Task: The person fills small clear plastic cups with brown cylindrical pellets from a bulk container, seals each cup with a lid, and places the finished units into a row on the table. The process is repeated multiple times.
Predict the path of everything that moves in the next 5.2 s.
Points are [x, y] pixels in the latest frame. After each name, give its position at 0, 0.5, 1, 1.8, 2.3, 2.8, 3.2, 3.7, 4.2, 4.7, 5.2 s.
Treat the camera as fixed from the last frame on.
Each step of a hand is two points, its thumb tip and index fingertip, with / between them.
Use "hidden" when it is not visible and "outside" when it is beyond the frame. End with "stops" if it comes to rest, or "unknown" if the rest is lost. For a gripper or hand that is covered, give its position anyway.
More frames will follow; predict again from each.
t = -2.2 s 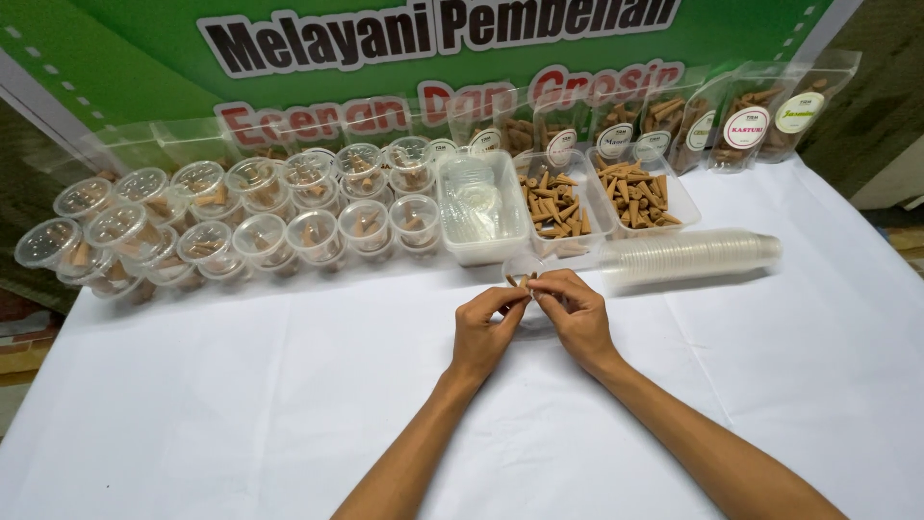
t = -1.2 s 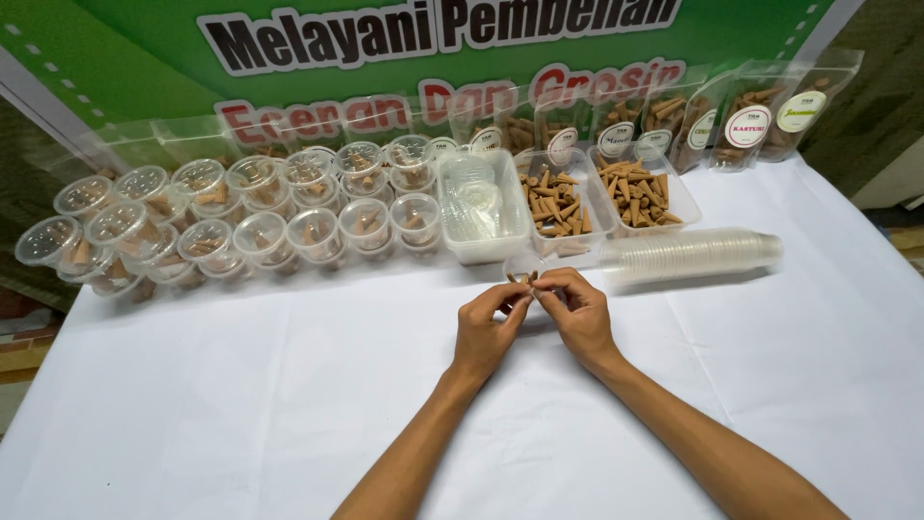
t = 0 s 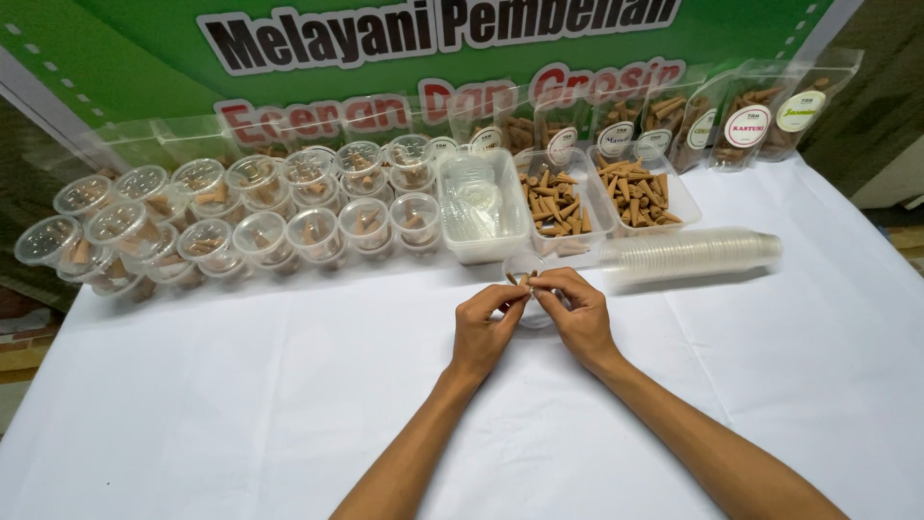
round clear plastic lid: [533, 309] [532, 308] [535, 307] [533, 306] [531, 307] [534, 307] [532, 310] [533, 310] [535, 309] [535, 310] [572, 264]
right hand: [535, 290]/[529, 282] [540, 287]/[538, 276] [537, 290]/[532, 280] [538, 289]/[534, 280] [538, 288]/[531, 276] [544, 284]/[542, 275] [539, 292]/[530, 280] [538, 287]/[535, 276] [542, 289]/[539, 280] [542, 289]/[534, 280] [589, 261]/[586, 249]

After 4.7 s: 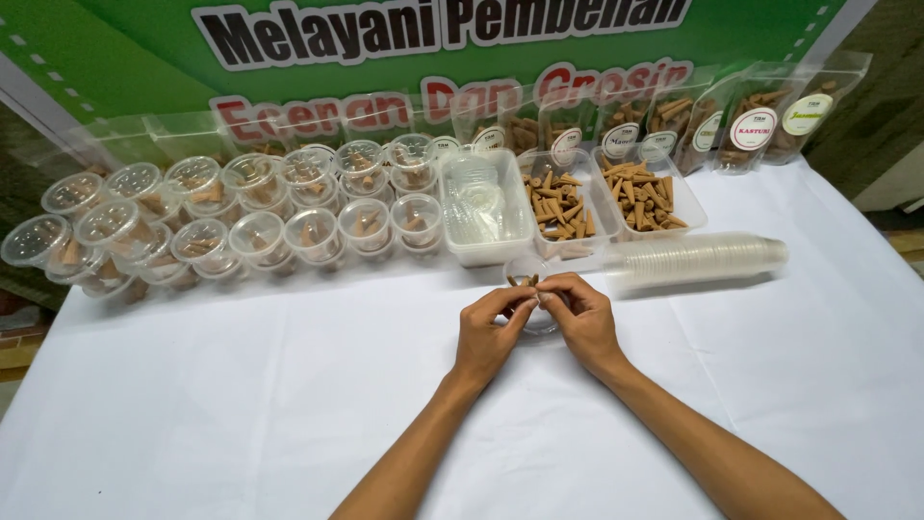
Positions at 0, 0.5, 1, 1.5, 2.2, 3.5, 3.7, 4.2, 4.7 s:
small clear plastic cup of brown pellets: [523, 277] [522, 283] [522, 293] [515, 296] [510, 300] [522, 294] [515, 292] [514, 298] [516, 299]
round clear plastic lid: [539, 315] [577, 269] [536, 280] [521, 287] [514, 291] [522, 289] [515, 288] [514, 294] [516, 295]
left hand: [534, 300]/[535, 292] [529, 305]/[518, 288] [537, 308]/[521, 285] [531, 306]/[510, 280] [525, 301]/[510, 275] [513, 292]/[503, 267] [507, 286]/[498, 264] [503, 287]/[506, 269] [505, 289]/[502, 273]
right hand: [546, 293]/[538, 284] [594, 265]/[592, 253] [545, 288]/[533, 263] [529, 298]/[517, 269] [523, 302]/[511, 274] [517, 321]/[530, 273] [524, 311]/[529, 277] [525, 310]/[524, 281] [519, 320]/[531, 289]

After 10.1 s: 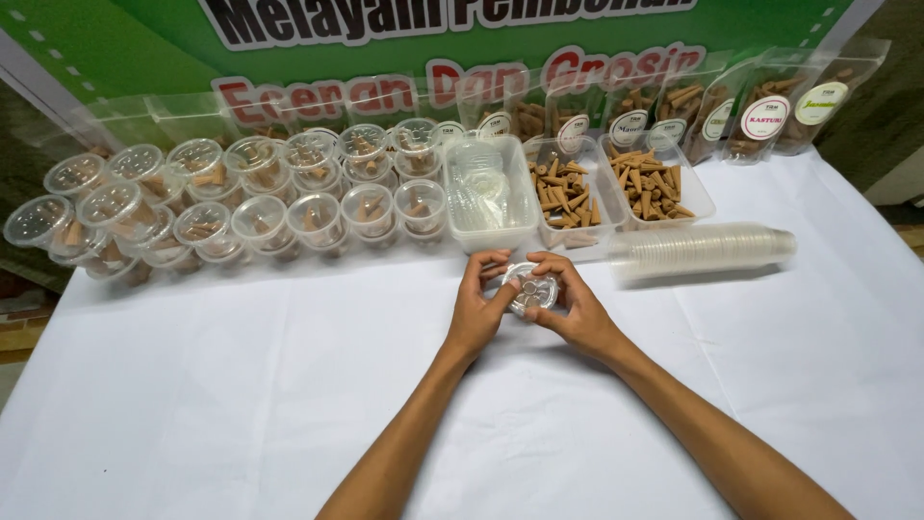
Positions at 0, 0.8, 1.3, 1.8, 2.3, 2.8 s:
small clear plastic cup of brown pellets: [530, 292] [513, 299] [268, 278] [140, 217] [147, 221] [128, 221]
round clear plastic lid: [530, 287] [513, 294] [266, 271] [136, 209] [143, 212] [122, 211]
left hand: [517, 282]/[507, 260] [500, 274]/[504, 263] [269, 294]/[246, 254] [134, 233]/[123, 219] [138, 234]/[130, 220] [179, 259]/[167, 253]
right hand: [520, 313]/[534, 277] [509, 323]/[513, 274] [276, 304]/[270, 251] [158, 242]/[137, 194] [168, 242]/[144, 196] [206, 261]/[181, 224]

